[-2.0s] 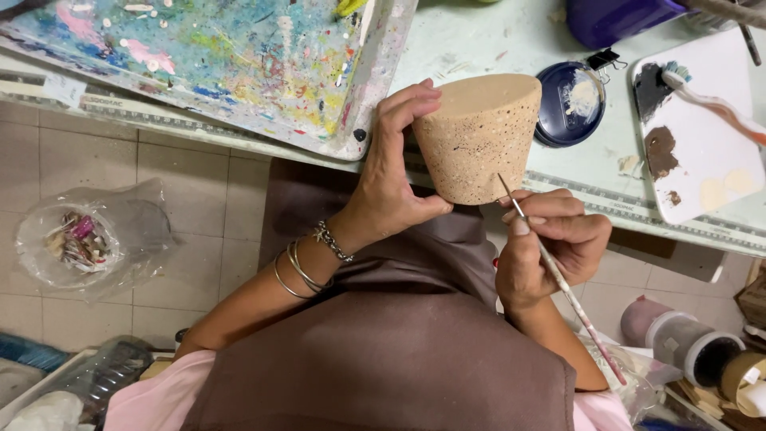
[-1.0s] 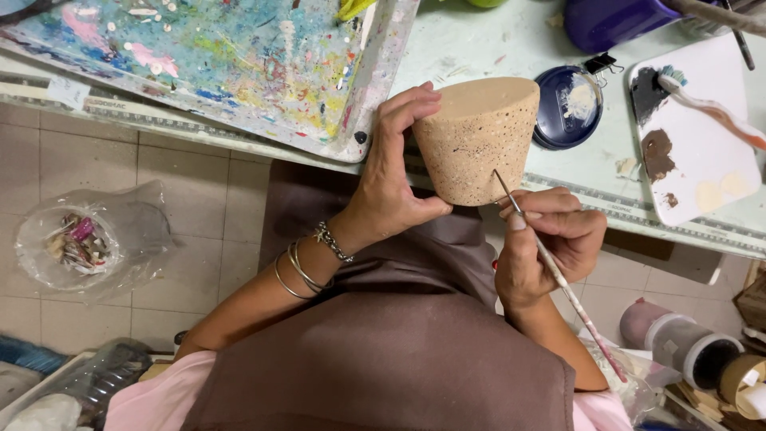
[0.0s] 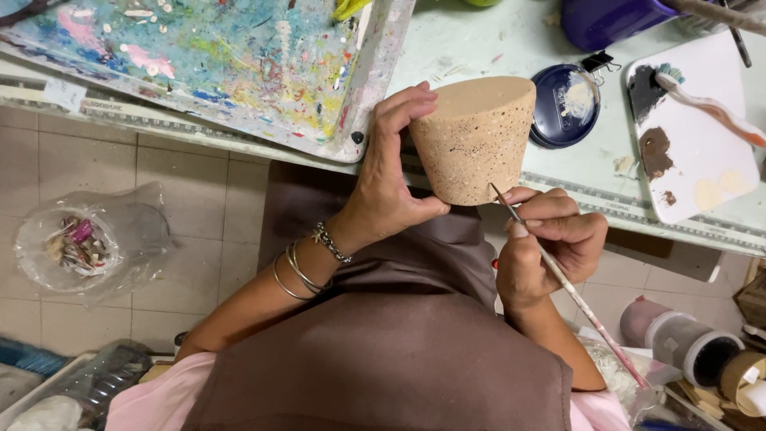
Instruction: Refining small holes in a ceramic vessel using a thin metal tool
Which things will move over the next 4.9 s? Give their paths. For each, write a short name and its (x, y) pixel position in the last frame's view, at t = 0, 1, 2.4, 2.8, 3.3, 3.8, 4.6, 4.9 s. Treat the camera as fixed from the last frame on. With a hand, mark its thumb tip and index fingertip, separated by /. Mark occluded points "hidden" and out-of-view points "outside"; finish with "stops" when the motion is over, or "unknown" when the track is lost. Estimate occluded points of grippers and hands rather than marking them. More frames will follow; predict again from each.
thin tool with pink-tipped handle: (567, 285) (570, 289) (577, 289) stops

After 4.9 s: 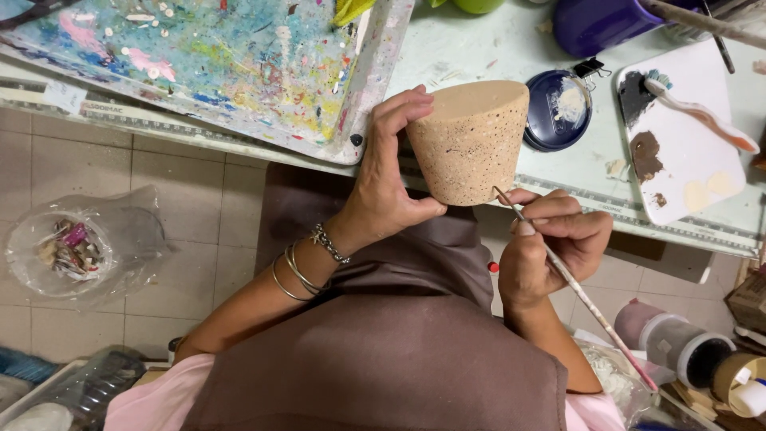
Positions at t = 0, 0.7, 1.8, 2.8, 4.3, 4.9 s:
thin tool with pink-tipped handle: (576, 289) (572, 284) (699, 240) (691, 232) (572, 293) (580, 299)
right hand: (521, 223)/(545, 231) (522, 220)/(544, 227) (675, 195)/(680, 197) (668, 185)/(672, 189) (528, 232)/(546, 243) (529, 236)/(547, 243)

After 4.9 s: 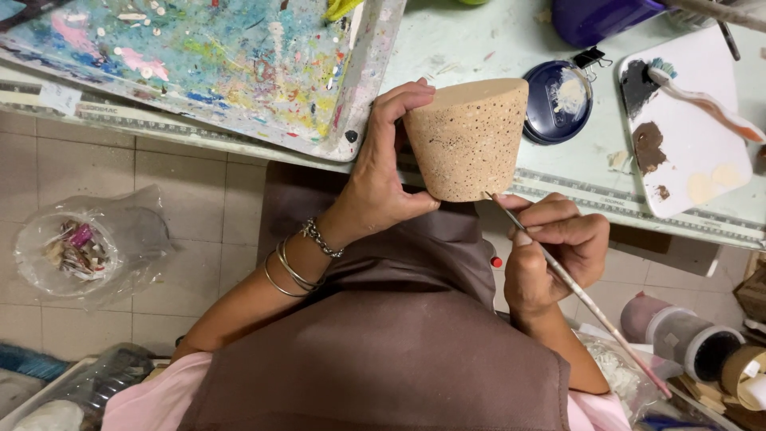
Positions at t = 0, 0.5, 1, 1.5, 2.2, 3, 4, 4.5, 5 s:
thin tool with pink-tipped handle: (578, 295) (580, 294) (578, 286) (573, 282) (566, 277) (583, 292) (588, 293) (589, 291) (593, 296)
right hand: (526, 232)/(545, 239) (527, 229)/(542, 238) (534, 222)/(551, 232) (529, 219)/(547, 229) (525, 216)/(539, 222) (533, 225)/(549, 234) (539, 230)/(557, 236) (537, 227)/(554, 235) (544, 232)/(557, 238)

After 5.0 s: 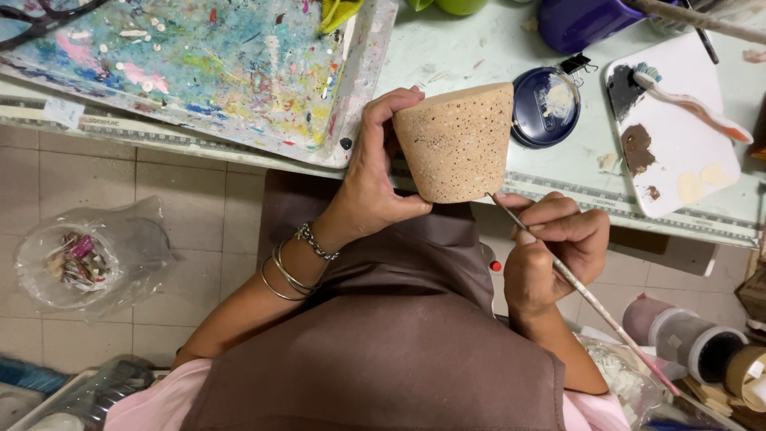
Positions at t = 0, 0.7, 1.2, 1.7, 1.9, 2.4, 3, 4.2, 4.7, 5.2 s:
speckled beige ceramic pot: (455, 142) (453, 143) (454, 142) (454, 142) (454, 142) (454, 142) (455, 142) (453, 141) (460, 134) (473, 137)
left hand: (434, 195)/(410, 101) (436, 193)/(408, 100) (432, 196)/(407, 101) (437, 196)/(407, 98) (434, 195)/(408, 99) (437, 196)/(406, 98) (435, 198)/(407, 98) (434, 203)/(402, 98) (440, 210)/(402, 96) (448, 210)/(417, 104)
right hand: (534, 233)/(547, 238) (525, 235)/(538, 240) (532, 234)/(549, 241) (530, 232)/(548, 236) (539, 234)/(554, 239) (538, 229)/(555, 234) (542, 228)/(557, 234) (535, 231)/(553, 238) (540, 242)/(562, 243) (543, 223)/(565, 231)

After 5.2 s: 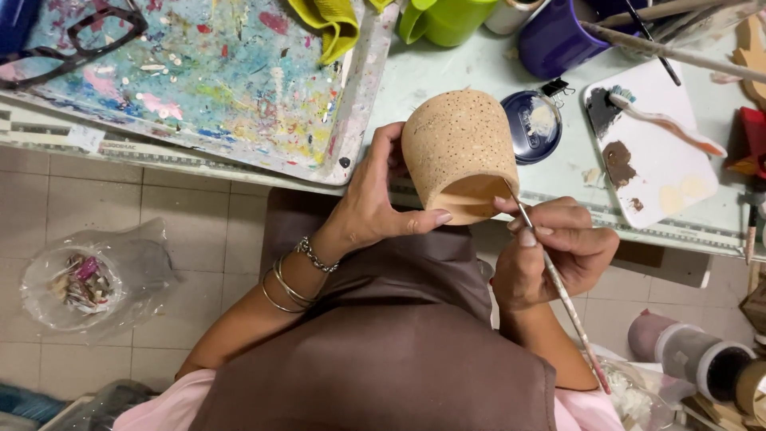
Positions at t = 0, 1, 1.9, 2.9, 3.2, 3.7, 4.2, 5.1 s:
thin tool with pink-tipped handle: (558, 285) (555, 283) (553, 284) (562, 289) (561, 286) (557, 286) (554, 286) (564, 300)
right hand: (525, 231)/(547, 239) (522, 226)/(541, 236) (518, 223)/(536, 233) (525, 226)/(543, 239) (524, 222)/(543, 236) (522, 224)/(541, 235) (517, 224)/(534, 236) (510, 242)/(536, 250)

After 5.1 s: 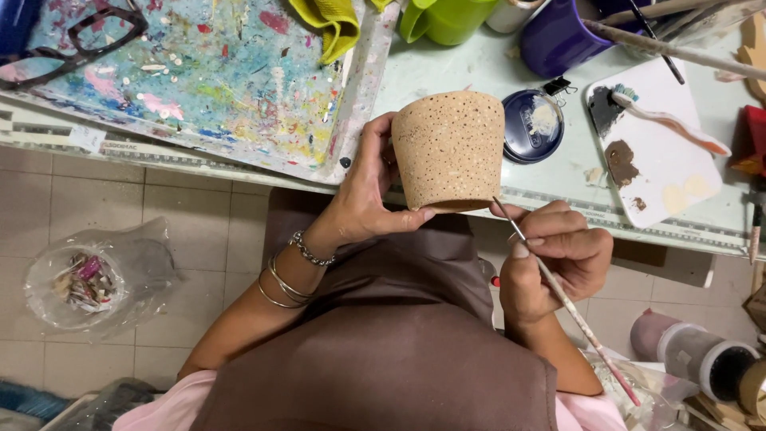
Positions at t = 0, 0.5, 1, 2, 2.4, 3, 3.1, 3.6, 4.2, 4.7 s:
speckled beige ceramic pot: (449, 151) (451, 154) (451, 154) (451, 158) (459, 150) (461, 151) (462, 155) (455, 143) (470, 136) (463, 207)
thin tool with pink-tipped handle: (566, 300) (569, 303) (573, 300) (602, 299) (656, 255) (658, 226) (658, 227) (647, 260) (563, 229) (613, 214)
left hand: (427, 215)/(400, 116) (425, 218)/(401, 114) (426, 218)/(401, 115) (432, 216)/(406, 121) (442, 210)/(409, 119) (446, 212)/(413, 121) (447, 212)/(414, 121) (454, 211)/(393, 126) (461, 221)/(400, 151) (420, 244)/(469, 148)
right hand: (512, 242)/(538, 250) (508, 241)/(532, 249) (512, 240)/(536, 248) (577, 240)/(601, 250) (648, 211)/(655, 213) (645, 188)/(647, 193) (644, 186)/(648, 190) (668, 229)/(645, 215) (504, 197)/(553, 211) (539, 226)/(584, 204)

